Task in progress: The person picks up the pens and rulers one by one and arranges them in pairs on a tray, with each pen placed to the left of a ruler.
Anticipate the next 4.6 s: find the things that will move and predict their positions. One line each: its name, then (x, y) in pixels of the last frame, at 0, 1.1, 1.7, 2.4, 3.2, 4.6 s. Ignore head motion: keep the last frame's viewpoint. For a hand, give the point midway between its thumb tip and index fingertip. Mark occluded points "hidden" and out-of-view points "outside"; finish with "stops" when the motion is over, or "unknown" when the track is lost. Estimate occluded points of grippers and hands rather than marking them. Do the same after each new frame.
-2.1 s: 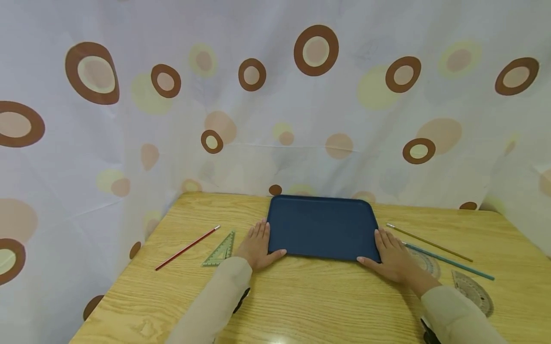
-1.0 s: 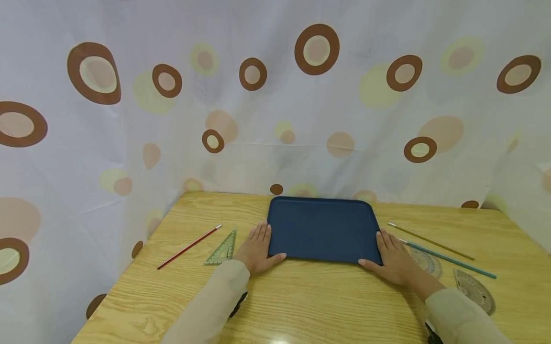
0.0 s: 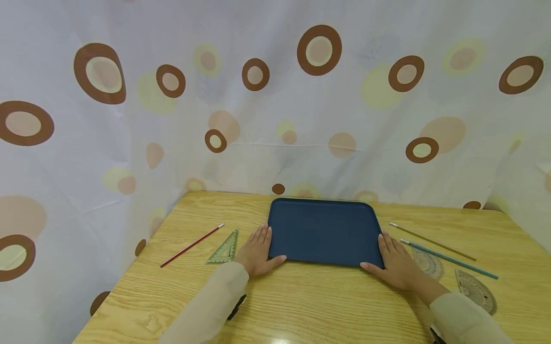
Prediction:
dark blue tray: (325, 232) (325, 235) (324, 236) (325, 239) (324, 241) (324, 245)

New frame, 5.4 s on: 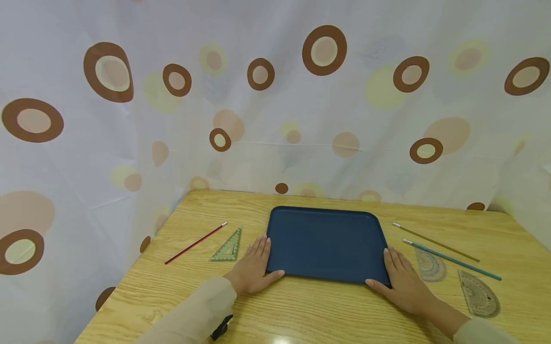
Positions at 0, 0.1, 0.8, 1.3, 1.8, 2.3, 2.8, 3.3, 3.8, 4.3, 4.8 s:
dark blue tray: (327, 244) (327, 243) (328, 249) (329, 251) (330, 253) (330, 255) (330, 256) (330, 258) (331, 261) stops

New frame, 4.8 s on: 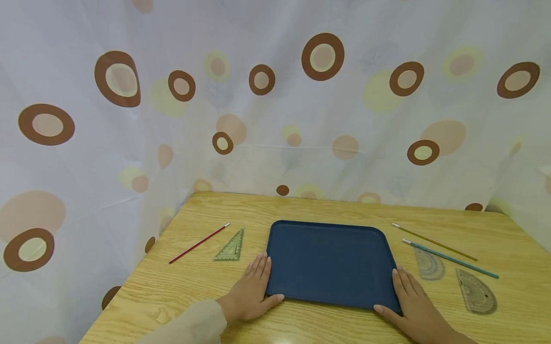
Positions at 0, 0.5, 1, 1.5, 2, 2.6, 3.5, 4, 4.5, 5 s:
left hand: (284, 272) (284, 272) (284, 272) (285, 275) (282, 270) (279, 263) (272, 252) (260, 245) (254, 242) (249, 238)

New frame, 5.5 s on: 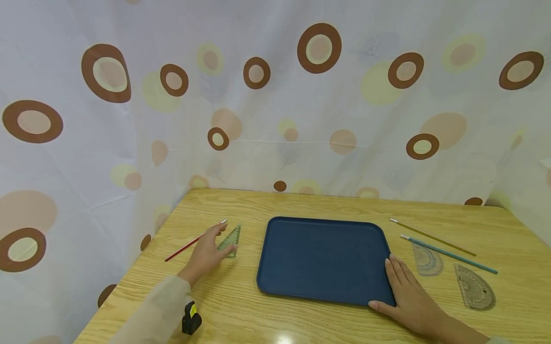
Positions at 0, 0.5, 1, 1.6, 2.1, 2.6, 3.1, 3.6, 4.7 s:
left hand: (241, 231) (234, 230) (226, 229) (215, 229) (210, 231) (206, 236) stops

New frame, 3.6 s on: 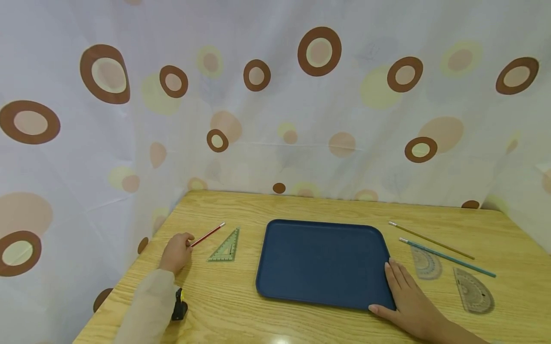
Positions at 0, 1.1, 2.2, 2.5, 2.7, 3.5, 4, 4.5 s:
red pencil: (195, 244) (195, 243) (194, 243) (196, 242) (199, 241) (202, 242) (207, 243) (212, 243)
left hand: (203, 241) (203, 242) (204, 241) (206, 240) (208, 240) (213, 240) (217, 241) (222, 240)

